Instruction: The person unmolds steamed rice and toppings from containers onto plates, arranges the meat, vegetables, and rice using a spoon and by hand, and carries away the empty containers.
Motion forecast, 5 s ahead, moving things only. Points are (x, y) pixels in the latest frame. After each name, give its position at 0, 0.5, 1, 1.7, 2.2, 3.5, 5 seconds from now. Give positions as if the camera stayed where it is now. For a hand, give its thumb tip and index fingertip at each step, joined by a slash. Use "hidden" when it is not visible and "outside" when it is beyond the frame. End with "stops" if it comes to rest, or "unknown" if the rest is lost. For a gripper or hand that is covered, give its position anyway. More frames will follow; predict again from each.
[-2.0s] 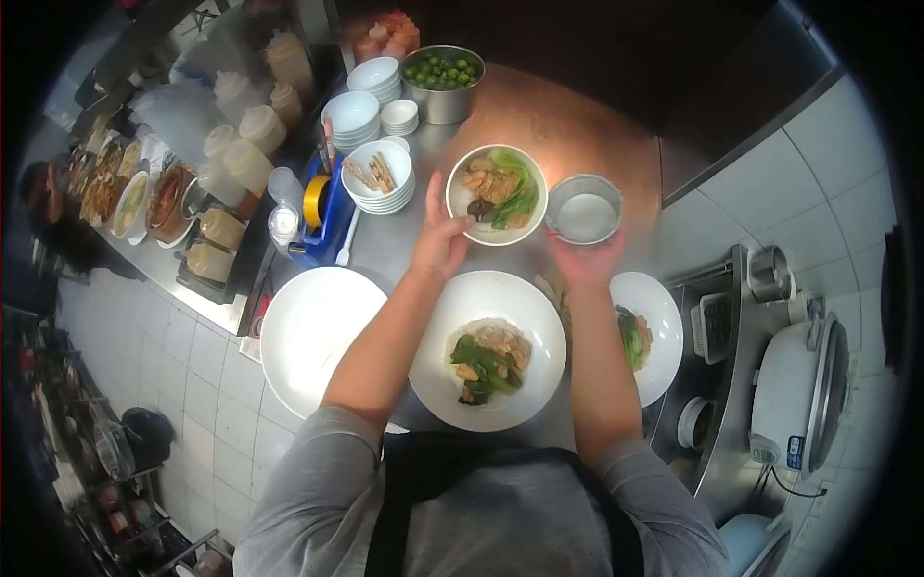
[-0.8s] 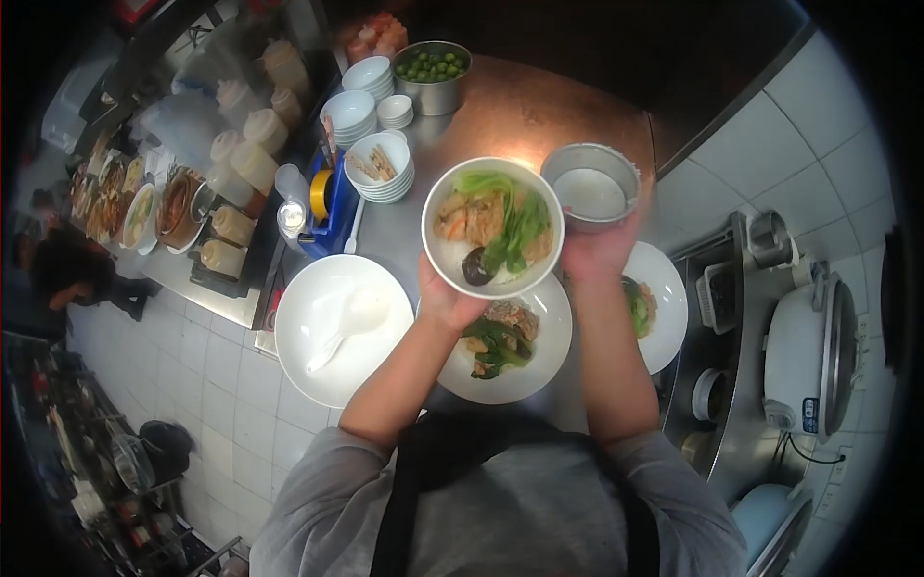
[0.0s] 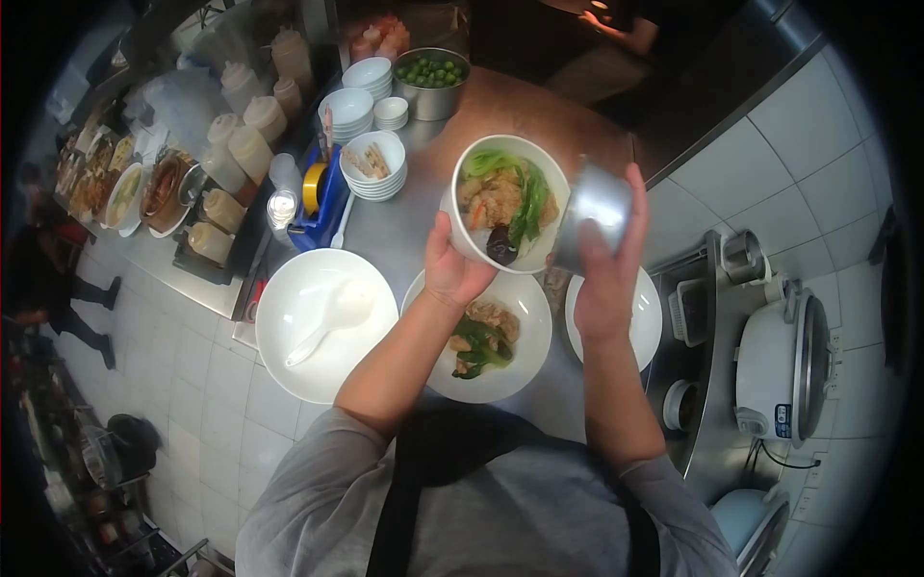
white paper bowl: (507, 205) (491, 213) (495, 226) (488, 248) (429, 270) (160, 418) (248, 327)
small metal bowl: (593, 219) (533, 209) (526, 222) (490, 253) (436, 276) (163, 417) (245, 325)
white plastic rice paddle: (333, 320) (333, 320) (333, 320) (333, 320) (333, 320) (329, 271) (780, 310)
left hand: (438, 210)/(487, 174) (455, 223)/(473, 172) (449, 225)/(481, 185) (425, 218)/(478, 207) (358, 264)/(412, 236) (148, 430)/(158, 402) (233, 341)/(273, 301)
right hand: (588, 223)/(630, 169) (509, 221)/(572, 154) (496, 247)/(518, 174) (527, 292)/(474, 225) (451, 330)/(414, 281) (312, 278)/(305, 265) (771, 338)/(779, 321)

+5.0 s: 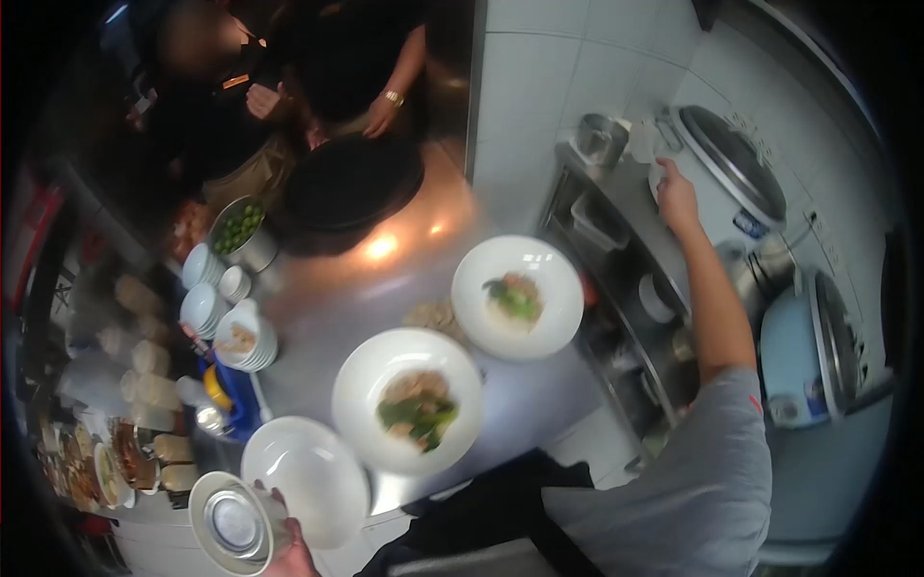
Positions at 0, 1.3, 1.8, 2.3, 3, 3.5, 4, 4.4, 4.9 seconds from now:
white paper bowl: (237, 524) (374, 530) (358, 400) (393, 409) (396, 404) (432, 335) (392, 329) (383, 335) (337, 424)
small metal bowl: (234, 524) (375, 530) (361, 404) (393, 424) (413, 390) (412, 373) (412, 360) (411, 352) (431, 353)
white plate with rice and greens: (517, 297) (370, 276) (330, 283) stops
left hand: (233, 540)/(240, 495) (361, 563)/(352, 517) (317, 430)/(328, 382) (342, 434)/(365, 389) (354, 441)/(344, 374) (477, 339)/(432, 284) (434, 317)/(377, 273) (392, 309)/(331, 288) (292, 441)/(295, 407)
right hand: (665, 181)/(659, 161) (419, 260)/(409, 254) (396, 430)/(329, 408) (436, 456)/(366, 442) (405, 357)/(387, 325) (453, 314)/(413, 313) (408, 310)/(368, 314) (410, 313)/(371, 323) (429, 309)/(389, 323)

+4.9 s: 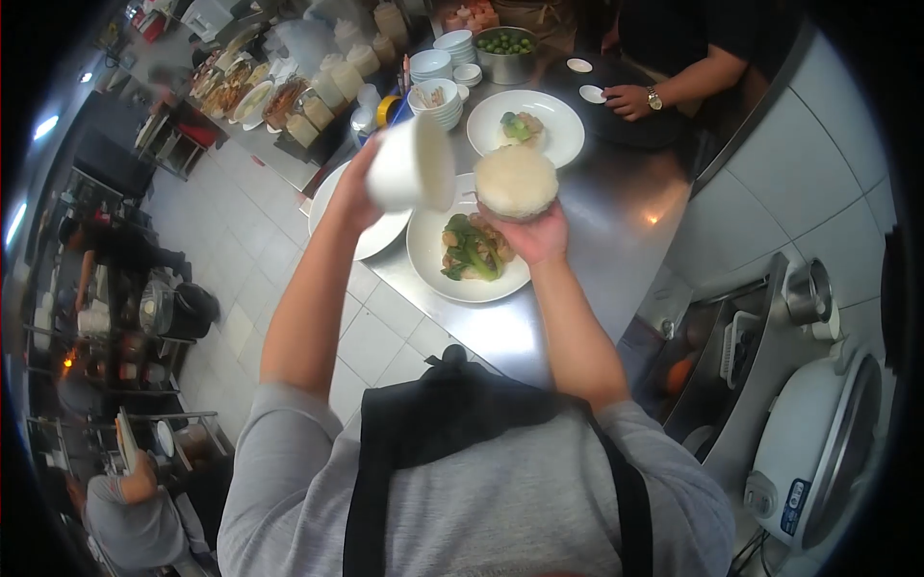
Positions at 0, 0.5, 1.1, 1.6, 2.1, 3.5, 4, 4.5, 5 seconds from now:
white paper bowl: (411, 164) (586, 259) (591, 224) stops
small metal bowl: (518, 211) (633, 210) (602, 196) (491, 204) (397, 167) hidden (368, 219) (379, 223) (379, 222)
large white deep plate: (358, 211) (358, 211) (363, 207) (352, 199) (355, 113) (368, 206) stops
molded rice with meat, greens and mushroom: (515, 180) (635, 181) (614, 176) (482, 176) (382, 146) hidden hidden hidden hidden
left hand: (376, 137)/(404, 135) (543, 245)/(583, 249) (343, 251)/(344, 258) (316, 222)/(308, 216) (319, 156)/(311, 116) (359, 198)/(370, 187) (328, 189)/(336, 175) (338, 226)/(347, 213) (331, 220)/(340, 211)
right hand: (549, 185)/(517, 163) (662, 190)/(632, 165) (633, 180)/(604, 158) (502, 168)/(472, 157) (411, 137)/(385, 132) (344, 222)/(348, 207) (339, 214)/(342, 189) (363, 225)/(355, 217) (363, 220)/(356, 211)

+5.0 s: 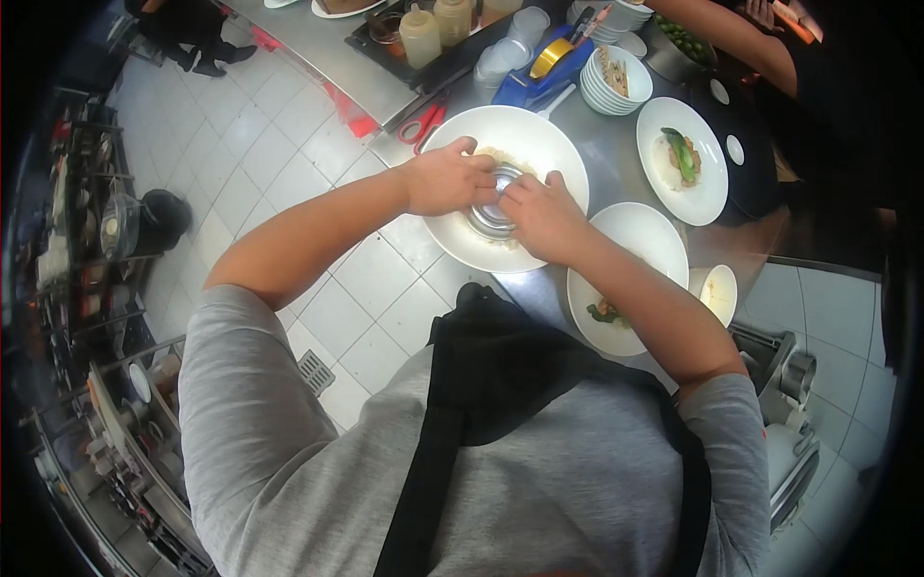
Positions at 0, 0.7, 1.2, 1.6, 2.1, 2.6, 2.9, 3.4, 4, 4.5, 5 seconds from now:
small metal bowl: (498, 202) (562, 163) (598, 199) (596, 196) (614, 208) (763, 410) (769, 408) (775, 404) (775, 404) hidden hidden
small metal bowl: hidden (501, 203) (511, 208) (516, 209) (615, 205) (764, 410) (770, 407) (775, 404) (775, 404) hidden hidden
white plastic rice paddle: hidden hidden hidden hidden hidden hidden hidden hidden (841, 364) (568, 184) (536, 157)
left hand: (465, 209)/(482, 201) (463, 210)/(507, 170) (487, 228)/(543, 199) (491, 233)/(553, 201) (590, 243)/(604, 129) (619, 317)/(628, 256) (684, 385)/(694, 328) (672, 410)/(654, 351) (447, 322)/(416, 301) (410, 204)/(407, 204) (404, 201)/(427, 202)
right hand: (520, 228)/(512, 212) (572, 196)/(572, 180) (618, 200)/(612, 192) (618, 196)/(612, 190) (664, 217)/(628, 197) (763, 423)/(755, 414) (772, 419)/(760, 419) (802, 387)/(801, 388) (848, 380)/(851, 367) (610, 190)/(606, 188) (578, 163)/(562, 158)

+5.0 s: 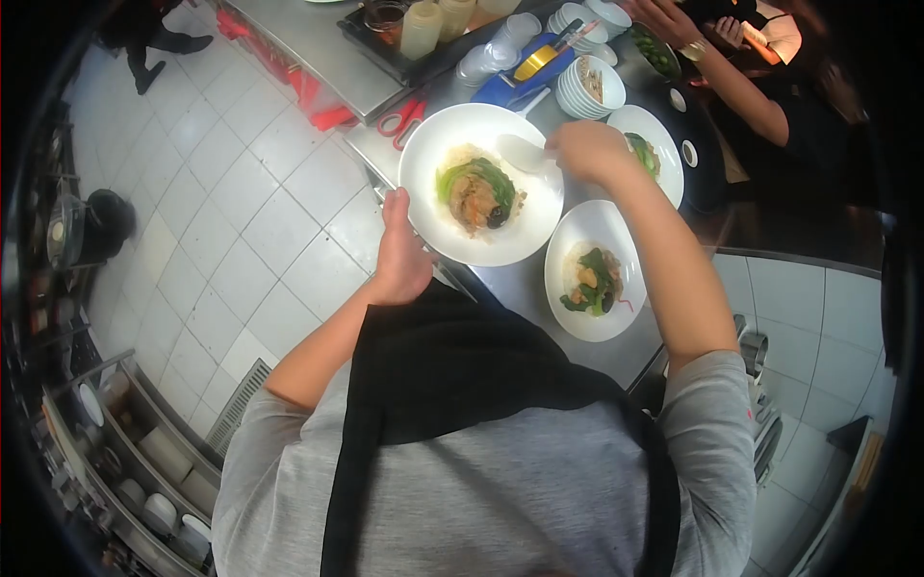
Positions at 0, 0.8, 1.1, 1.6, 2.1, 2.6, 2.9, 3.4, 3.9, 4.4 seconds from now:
white plastic rice paddle: (525, 154) (480, 152) (474, 152) (439, 166) (448, 146) (425, 184) (418, 202) (420, 217) (477, 252) (525, 242)
right hand: (566, 162)/(549, 157) (529, 140)/(513, 142) (515, 134)/(509, 137) (480, 158)/(473, 159) (481, 131)/(490, 131) (471, 193)/(458, 178) (461, 218)/(460, 200) (457, 214)/(454, 203) (523, 256)/(512, 250) (566, 250)/(547, 238)

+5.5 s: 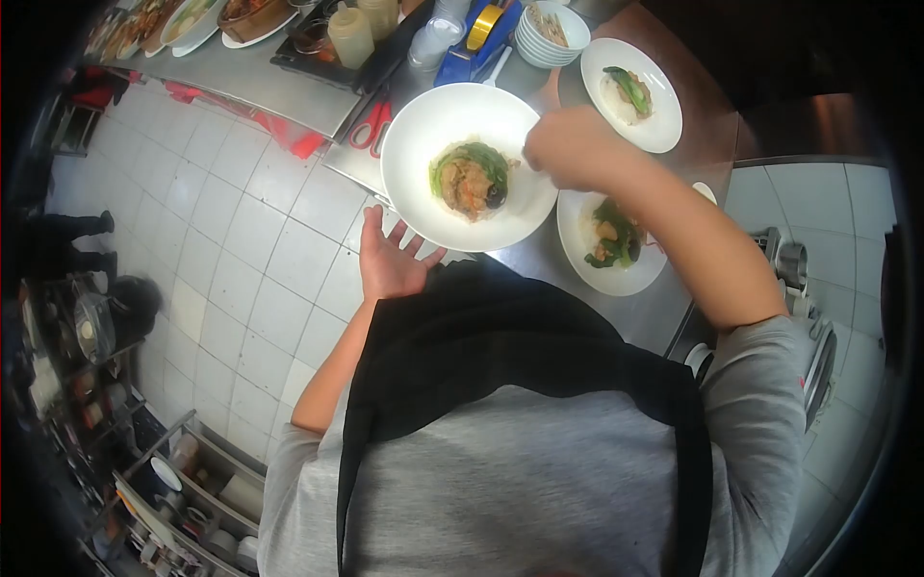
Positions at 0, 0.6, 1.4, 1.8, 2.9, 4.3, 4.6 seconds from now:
white plastic rice paddle: (528, 180) (536, 148) (470, 126) (429, 147) (400, 169) (520, 150) (530, 175)
left hand: (368, 209)/(383, 211) (368, 208)/(384, 211) (345, 205)/(376, 203) unknown
right hand: (566, 162)/(552, 163) (566, 126)/(566, 127) (490, 99)/(486, 104) (477, 107)/(461, 114) (424, 138)/(422, 136) (574, 132)/(552, 126) (574, 170)/(555, 159)

